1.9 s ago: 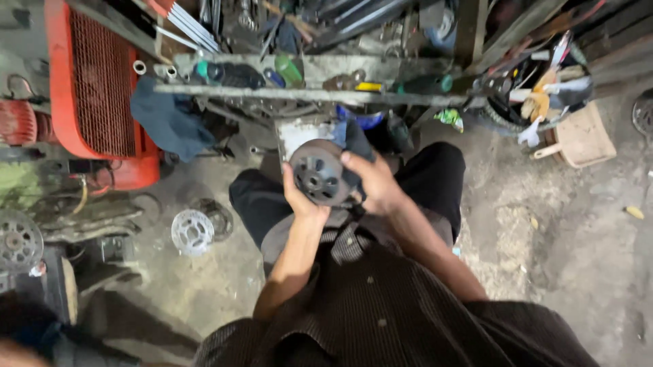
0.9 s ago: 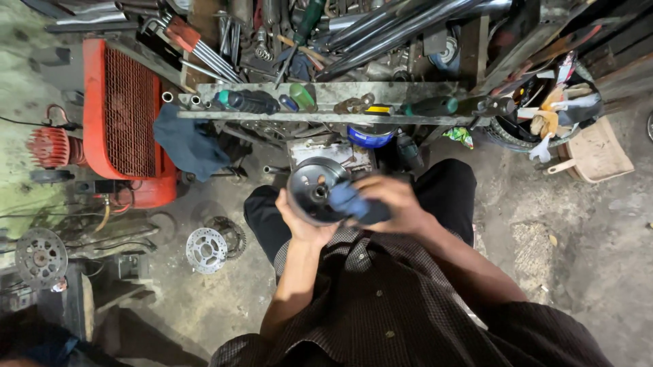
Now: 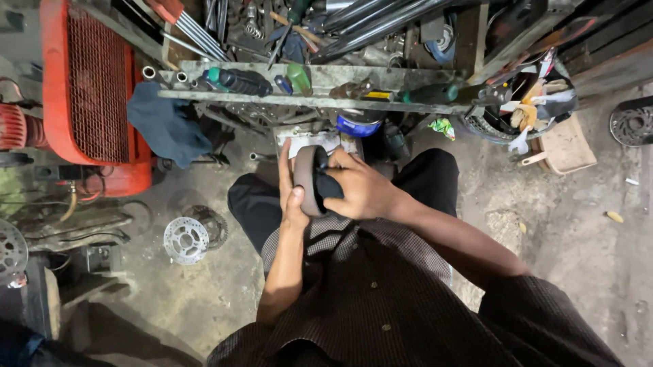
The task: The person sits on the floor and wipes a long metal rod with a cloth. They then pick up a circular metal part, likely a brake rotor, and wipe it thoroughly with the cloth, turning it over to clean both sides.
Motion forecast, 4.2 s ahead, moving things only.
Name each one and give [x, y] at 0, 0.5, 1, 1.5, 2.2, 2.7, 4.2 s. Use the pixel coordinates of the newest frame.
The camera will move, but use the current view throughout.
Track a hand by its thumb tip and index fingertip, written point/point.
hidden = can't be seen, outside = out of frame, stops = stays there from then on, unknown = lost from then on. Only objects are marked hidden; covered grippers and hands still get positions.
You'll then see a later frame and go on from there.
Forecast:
round metal clutch bell: [310, 180] [317, 185] [325, 187] [323, 187] [318, 191] [319, 188] [312, 195]
blue and black wiping cloth: [329, 183] [351, 158] [345, 186] [348, 187] [341, 169] [335, 178] [339, 208]
left hand: [300, 190]/[289, 141] [302, 202]/[300, 143] [313, 190]/[312, 144] [315, 202]/[310, 146] [286, 191]/[310, 152] [309, 195]/[310, 151] [293, 212]/[288, 149]
right hand: [330, 201]/[326, 175] [354, 179]/[349, 170] [335, 198]/[340, 176] [348, 194]/[347, 169] [347, 187]/[353, 160] [329, 199]/[334, 168] [350, 234]/[337, 197]

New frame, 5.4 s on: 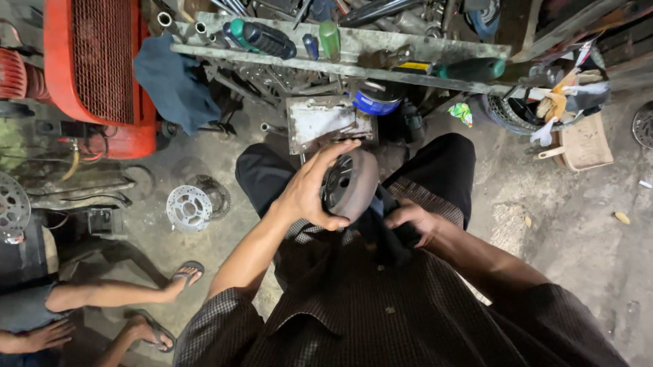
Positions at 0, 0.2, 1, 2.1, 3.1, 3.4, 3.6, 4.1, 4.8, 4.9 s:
round metal clutch bell: [349, 186] [349, 179] [314, 177] [295, 183] [281, 175] [281, 175] [289, 179] [300, 181] [290, 179] [290, 180]
blue and black wiping cloth: [385, 219] [367, 210] [395, 198] [380, 177] [389, 192] [392, 191] [396, 191] [392, 188] [336, 200] [335, 199]
left hand: [348, 224]/[345, 142] [348, 208]/[339, 132] [280, 184]/[301, 118] [240, 169]/[309, 125] [229, 158]/[303, 130] [232, 159]/[302, 131] [239, 156]/[307, 134] [251, 161]/[311, 145] [248, 182]/[291, 133] [249, 184]/[291, 133]
right hand: [391, 225]/[360, 215] [368, 235]/[351, 188] [420, 223]/[378, 188] [401, 202]/[377, 147] [432, 199]/[390, 165] [429, 199]/[390, 162] [426, 200]/[388, 162] [418, 206]/[381, 161] [359, 236]/[322, 185] [354, 235]/[318, 186]

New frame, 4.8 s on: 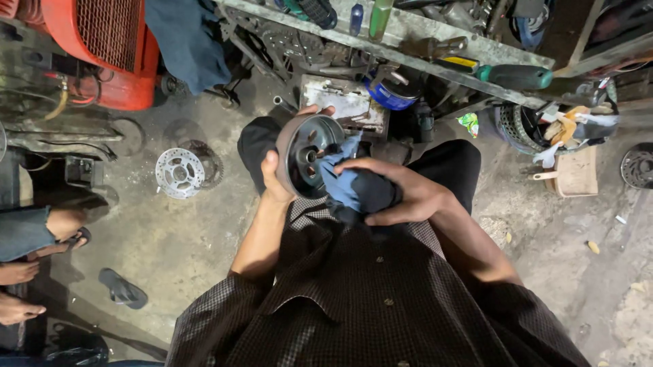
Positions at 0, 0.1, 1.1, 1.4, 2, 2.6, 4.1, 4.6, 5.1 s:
round metal clutch bell: [310, 156] [311, 157] [321, 165] [335, 171] [346, 183] [321, 160] [353, 141] [357, 159] [302, 150]
blue and black wiping cloth: [354, 186] [354, 183] [349, 168] [376, 195] [375, 211] [376, 183] [404, 103] [396, 111] [403, 139]
left hand: [270, 151]/[316, 109] [271, 153]/[317, 109] [308, 152]/[335, 123] [338, 187]/[336, 120] [349, 217]/[356, 148] [299, 157]/[323, 115] [349, 192]/[305, 111] [354, 208]/[334, 109] [282, 192]/[313, 125]
right hand: [372, 225]/[342, 168] [367, 223]/[338, 168] [369, 216]/[339, 188] [378, 229]/[361, 176] [384, 230]/[358, 179] [385, 223]/[379, 190] [422, 128]/[371, 105] [414, 125]/[372, 110] [435, 153]/[392, 126]

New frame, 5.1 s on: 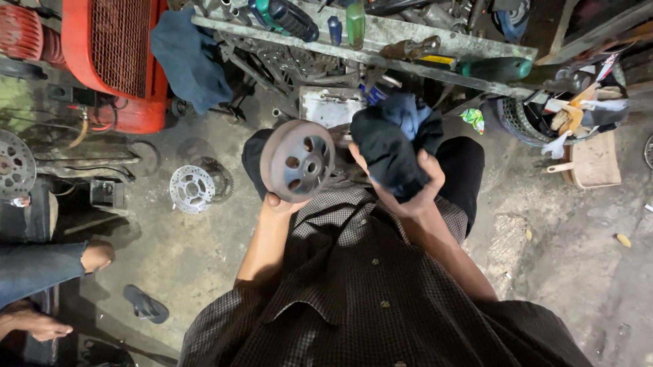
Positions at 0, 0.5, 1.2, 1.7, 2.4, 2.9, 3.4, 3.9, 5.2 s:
round metal clutch bell: [298, 161] [294, 156] [288, 164] [285, 175] [294, 168] [311, 160] [302, 159] [321, 178] [332, 149]
blue and black wiping cloth: [396, 143] [388, 159] [368, 161] [359, 166] [366, 164] [362, 166] [348, 166] [364, 222] [366, 132]
left hand: [280, 203]/[308, 136] [268, 194]/[299, 131] [284, 200]/[304, 131] [248, 238]/[266, 175] [302, 204]/[314, 140] [308, 207]/[317, 143] [306, 204]/[311, 137] [323, 224]/[308, 128] [328, 166]/[324, 133]
right hand: [427, 154]/[385, 130] [426, 170]/[403, 184] [404, 153]/[386, 138] [374, 168]/[368, 146] [366, 165]/[366, 154] [352, 172]/[361, 161] [330, 200]/[331, 164] [363, 213]/[343, 186] [341, 155]/[354, 102]

